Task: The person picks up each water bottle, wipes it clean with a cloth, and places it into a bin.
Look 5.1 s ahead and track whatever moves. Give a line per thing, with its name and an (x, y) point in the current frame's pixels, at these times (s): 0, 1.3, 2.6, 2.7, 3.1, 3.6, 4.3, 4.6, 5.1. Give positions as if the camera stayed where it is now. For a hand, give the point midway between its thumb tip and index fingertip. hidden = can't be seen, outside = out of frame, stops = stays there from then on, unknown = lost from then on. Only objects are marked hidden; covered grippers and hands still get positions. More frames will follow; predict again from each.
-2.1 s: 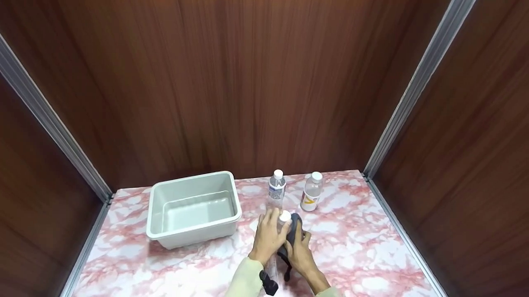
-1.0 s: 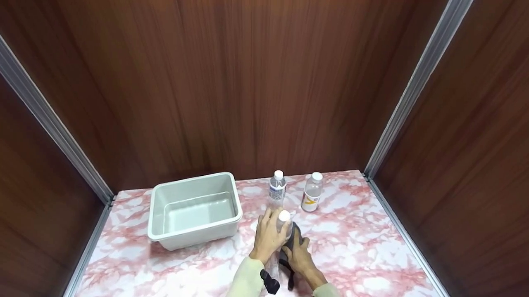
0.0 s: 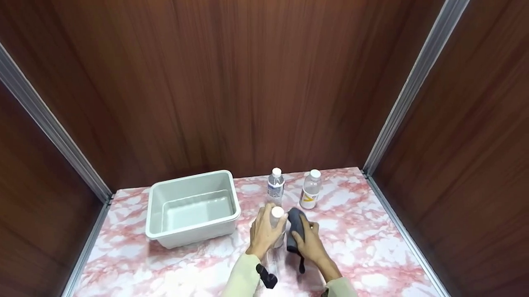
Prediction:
dark gray cloth: (294, 229) (285, 226) (285, 233) (285, 232) (286, 234) (286, 239) stops
right hand: (301, 221) (290, 217) (290, 224) (290, 225) (290, 228) (289, 230) (288, 235) (287, 235) (292, 233)

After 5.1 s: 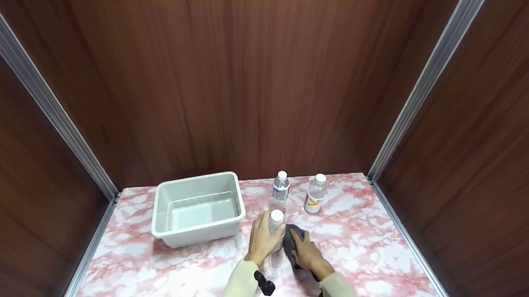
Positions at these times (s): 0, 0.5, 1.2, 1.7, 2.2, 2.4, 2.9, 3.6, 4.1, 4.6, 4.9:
clear bottle with yellow and white label: (276, 232) (272, 231) (265, 219) (247, 192) (224, 184) (221, 187) (223, 198) (227, 207) stops
left hand: (282, 217) (278, 215) (271, 201) (248, 175) (227, 168) (225, 171) (227, 183) (230, 191) stops
right hand: (296, 237) (300, 239) (294, 227) (271, 216) (249, 214) (245, 215) (245, 219) stops

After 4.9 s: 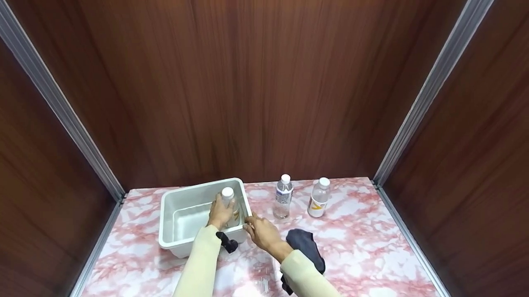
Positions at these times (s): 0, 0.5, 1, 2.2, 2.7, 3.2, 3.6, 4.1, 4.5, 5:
left hand: (231, 193) (230, 187) (239, 182) (249, 195) (250, 195) (266, 198) (272, 205) (275, 210) (276, 208) (279, 203)
right hand: (249, 222) (249, 221) (266, 202) (301, 228) (304, 233) (303, 235) (302, 239) (299, 240) (299, 241) (304, 239)

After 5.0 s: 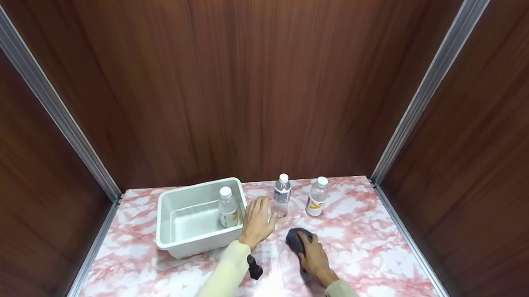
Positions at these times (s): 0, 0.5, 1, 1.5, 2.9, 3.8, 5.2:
dark gray cloth: (298, 244) (305, 231) (306, 226) (307, 224) (305, 208) (298, 205) (291, 213)
clear bottle with blue label: (282, 196) (282, 196) (282, 196) (283, 195) (283, 206) (283, 218) (282, 220)
left hand: (277, 203) (280, 192) (285, 183) (285, 182) (290, 189) (291, 201) (290, 203)
right hand: (303, 239) (311, 228) (313, 223) (313, 223) (311, 204) (303, 200) (293, 206)

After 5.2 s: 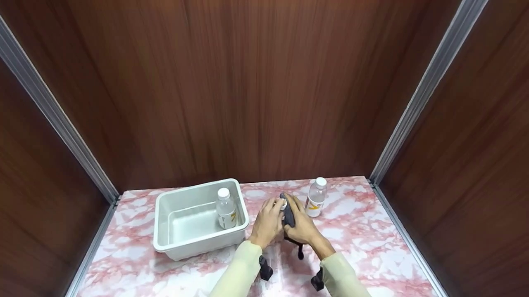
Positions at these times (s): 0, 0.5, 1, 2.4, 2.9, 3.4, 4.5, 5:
dark gray cloth: (289, 214) (288, 216) (288, 217) (289, 218) (288, 227) (288, 232) (296, 215) (288, 217)
right hand: (291, 207) (290, 209) (290, 210) (291, 212) (290, 219) (288, 224) (301, 209) (291, 211)

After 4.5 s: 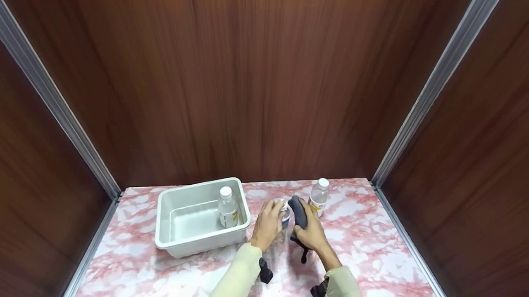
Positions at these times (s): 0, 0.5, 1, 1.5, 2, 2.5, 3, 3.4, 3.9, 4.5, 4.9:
dark gray cloth: (298, 215) (290, 217) (286, 217) (286, 220) (287, 223) (286, 232) (286, 235) (286, 239) (286, 240) (292, 225) (293, 215)
right hand: (303, 210) (293, 212) (289, 214) (289, 214) (289, 218) (289, 227) (288, 229) (289, 234) (289, 235) (294, 222) (297, 211)

